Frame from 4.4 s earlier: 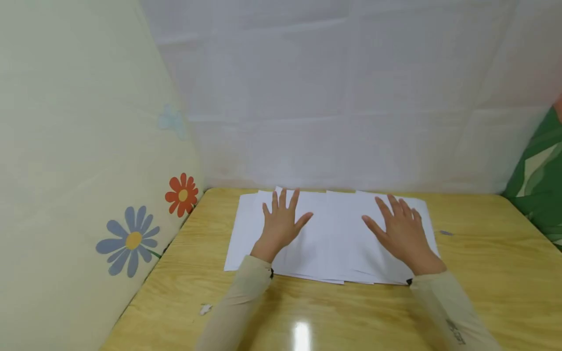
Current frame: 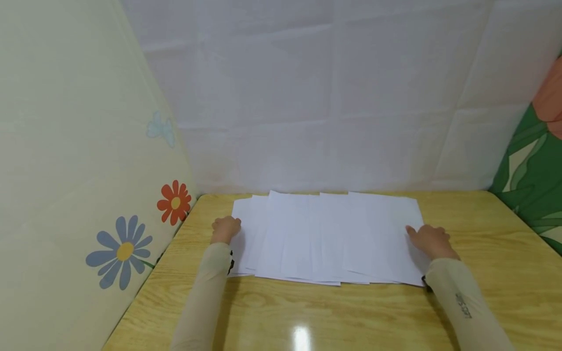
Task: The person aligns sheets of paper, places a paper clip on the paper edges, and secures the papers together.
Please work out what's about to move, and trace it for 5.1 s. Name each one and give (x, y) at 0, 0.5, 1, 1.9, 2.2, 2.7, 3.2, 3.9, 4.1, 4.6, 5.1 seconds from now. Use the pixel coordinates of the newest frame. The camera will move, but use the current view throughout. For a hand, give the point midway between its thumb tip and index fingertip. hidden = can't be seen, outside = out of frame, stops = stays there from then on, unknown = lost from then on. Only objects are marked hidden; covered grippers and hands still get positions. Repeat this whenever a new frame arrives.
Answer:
left hand: (233, 225) (231, 225) (228, 222) (232, 218) (233, 218) (236, 217) (241, 215) (246, 219) (247, 219) (252, 218) (256, 218)
right hand: (425, 233) (428, 231) (432, 229) (426, 230) (425, 230) (420, 229) (416, 226) (411, 227) (410, 226) (407, 226) (404, 226)

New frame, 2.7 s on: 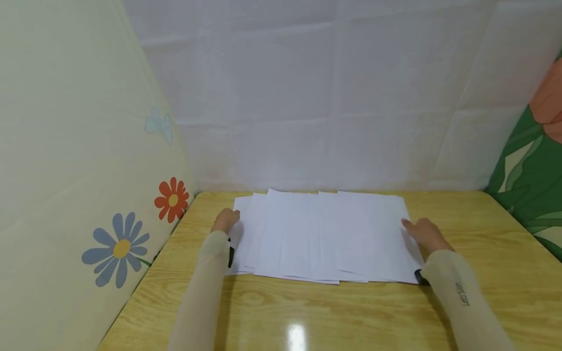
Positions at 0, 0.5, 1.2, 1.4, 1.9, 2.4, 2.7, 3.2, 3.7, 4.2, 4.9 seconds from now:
left hand: (234, 215) (240, 213) (244, 217) (246, 217) (251, 217) (255, 216) (258, 216) (263, 216) (268, 216) (272, 215) (277, 213)
right hand: (417, 228) (413, 225) (408, 227) (407, 226) (405, 225) (402, 225) (399, 226) (396, 225) (393, 224) (390, 224) (387, 224)

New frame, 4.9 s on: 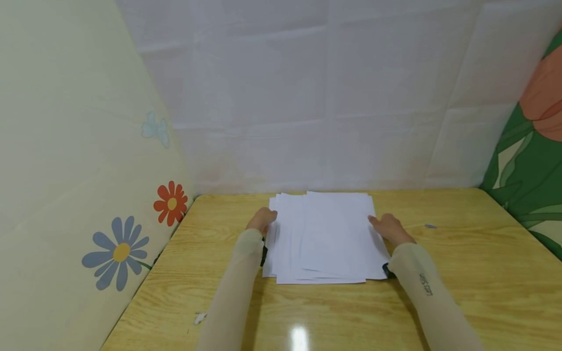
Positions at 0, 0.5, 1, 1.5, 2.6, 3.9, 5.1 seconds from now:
left hand: (276, 214) (278, 216) (281, 216) (284, 216) (289, 215) (295, 213) (288, 215)
right hand: (383, 222) (380, 222) (378, 221) (374, 222) (368, 225) (364, 227) (364, 230)

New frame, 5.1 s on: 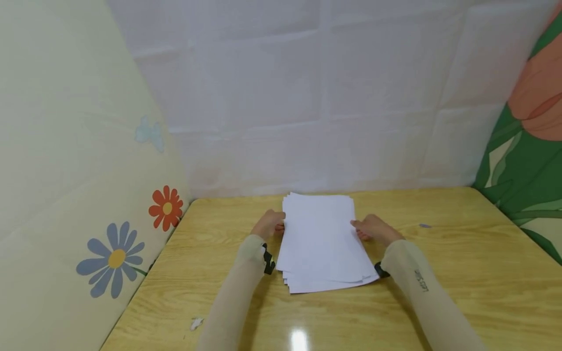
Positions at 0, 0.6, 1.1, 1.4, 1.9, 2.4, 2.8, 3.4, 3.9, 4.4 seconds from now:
stack of white paper sheets: (322, 241) (323, 241) (323, 237) (322, 232) (320, 216) (323, 187) (325, 183) (326, 188) stops
left hand: (284, 218) (286, 226) (292, 222) (293, 216) (289, 202) (286, 187) (289, 185) (292, 191) (295, 194) (295, 197)
right hand: (359, 231) (359, 232) (365, 230) (362, 225) (353, 202) (359, 176) (363, 178) (363, 182) (361, 188) (357, 193)

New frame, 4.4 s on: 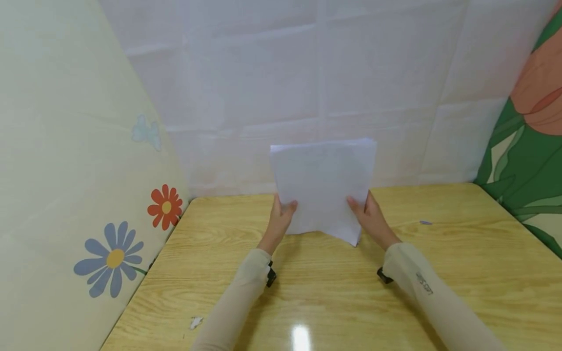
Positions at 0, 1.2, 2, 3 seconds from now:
left hand: (293, 195) (283, 153) (278, 157) unknown
right hand: (355, 192) (363, 149) (361, 160) unknown

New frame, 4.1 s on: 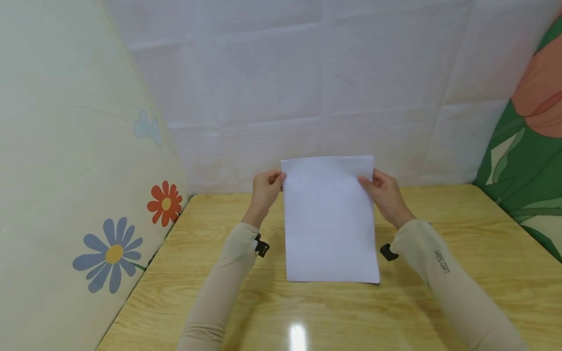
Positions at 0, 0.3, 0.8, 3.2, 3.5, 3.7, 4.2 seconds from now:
right hand: (361, 175) (362, 178) (375, 182) unknown

